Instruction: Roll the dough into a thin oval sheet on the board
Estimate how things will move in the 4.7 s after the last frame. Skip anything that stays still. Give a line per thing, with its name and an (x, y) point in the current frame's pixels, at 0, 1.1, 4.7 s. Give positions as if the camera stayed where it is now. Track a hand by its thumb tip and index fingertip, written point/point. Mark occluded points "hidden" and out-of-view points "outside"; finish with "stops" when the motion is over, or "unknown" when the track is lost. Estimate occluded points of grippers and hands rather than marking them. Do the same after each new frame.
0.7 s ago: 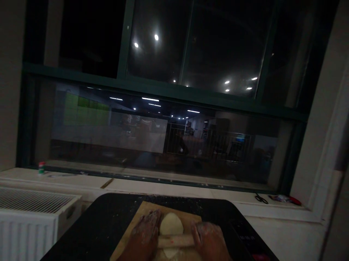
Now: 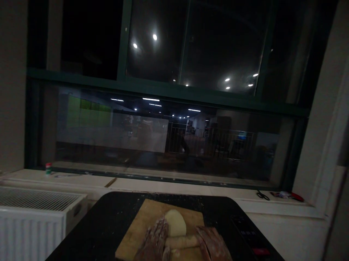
wooden rolling pin: (181, 242) (182, 235) (176, 210)
left hand: (161, 243)/(168, 225) (163, 241)/(172, 224) (163, 214)/(167, 205)
right hand: (200, 241)/(195, 230) (197, 235)/(192, 222) (182, 195)/(180, 198)

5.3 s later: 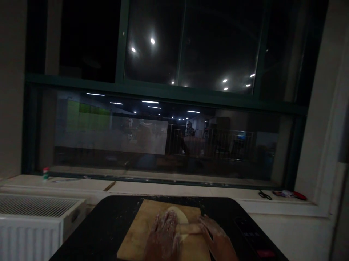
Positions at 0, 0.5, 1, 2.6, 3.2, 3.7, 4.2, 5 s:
wooden rolling pin: (188, 228) (185, 225) (182, 217) (180, 215) (189, 237) (182, 220) (181, 217) (189, 234)
left hand: (174, 234)/(178, 220) (173, 233)/(180, 219) (171, 220)/(172, 205) (167, 217)/(170, 207) (171, 251)/(180, 233) (173, 229)/(175, 213) (168, 217)/(169, 204) (179, 251)/(180, 231)
right hand: (200, 226)/(198, 220) (197, 216)/(191, 209) unknown

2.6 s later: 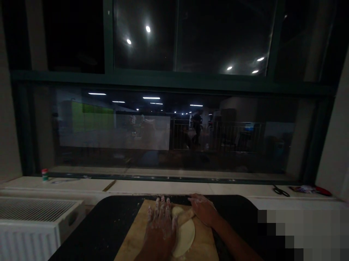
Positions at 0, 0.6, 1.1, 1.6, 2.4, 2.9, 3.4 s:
wooden rolling pin: (184, 217) (195, 246) (187, 224) (185, 220) (195, 242) (191, 228) (189, 218)
left hand: (169, 221)/(173, 209) outside/(184, 242) (176, 235)/(178, 216) (170, 221)/(171, 205) outside/(184, 239) unknown
right hand: (192, 202)/(188, 201) (212, 250)/(207, 238) (200, 207)/(195, 200) (193, 202)/(188, 198) (210, 225)/(204, 221) unknown

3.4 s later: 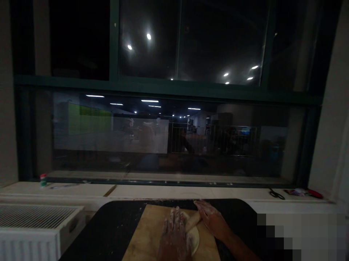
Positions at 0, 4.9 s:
left hand: (183, 234)/(185, 216) (176, 226)/(175, 210)
right hand: (199, 208)/(193, 204) (200, 219)/(196, 210)

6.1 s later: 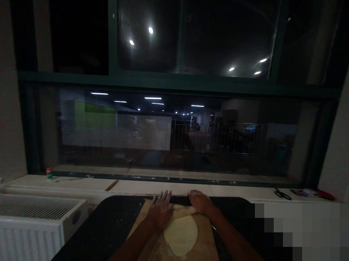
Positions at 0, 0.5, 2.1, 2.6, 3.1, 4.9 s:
wooden rolling pin: (184, 212) (188, 239) (187, 239) (185, 224) (178, 212) (174, 219)
pale flattened dough: (181, 231) (181, 231) (183, 229) (183, 230) (179, 221) (177, 226)
left hand: (169, 205)/(172, 193) (171, 247)/(180, 229) (167, 243)/(174, 225) (168, 227)/(171, 215) (161, 210)/(165, 202) (159, 211)/(164, 204)
right hand: (189, 200)/(188, 198) (206, 245)/(199, 228) (207, 248)/(201, 232) (195, 209)/(192, 205) (186, 199)/(184, 196) (187, 217)/(186, 212)

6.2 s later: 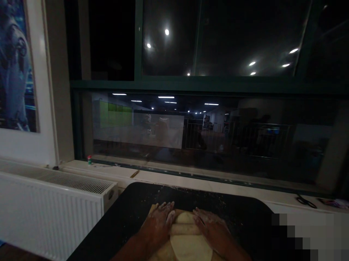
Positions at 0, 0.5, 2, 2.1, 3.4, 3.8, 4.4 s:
wooden rolling pin: (185, 229) (185, 215) (188, 211) (186, 212) (183, 208) (190, 218) (189, 220)
pale flattened dough: (190, 240) (191, 236) (190, 230) (189, 232) (191, 230) (194, 232) (193, 231)
left hand: (170, 217)/(177, 209) (175, 198)/(177, 199) (176, 199)/(176, 199) (174, 200)/(176, 201) (170, 211)/(175, 202) (177, 223)/(182, 210) (175, 230)/(183, 219)
right hand: (196, 219)/(192, 214) (199, 204)/(197, 208) (200, 201)/(199, 208) unknown

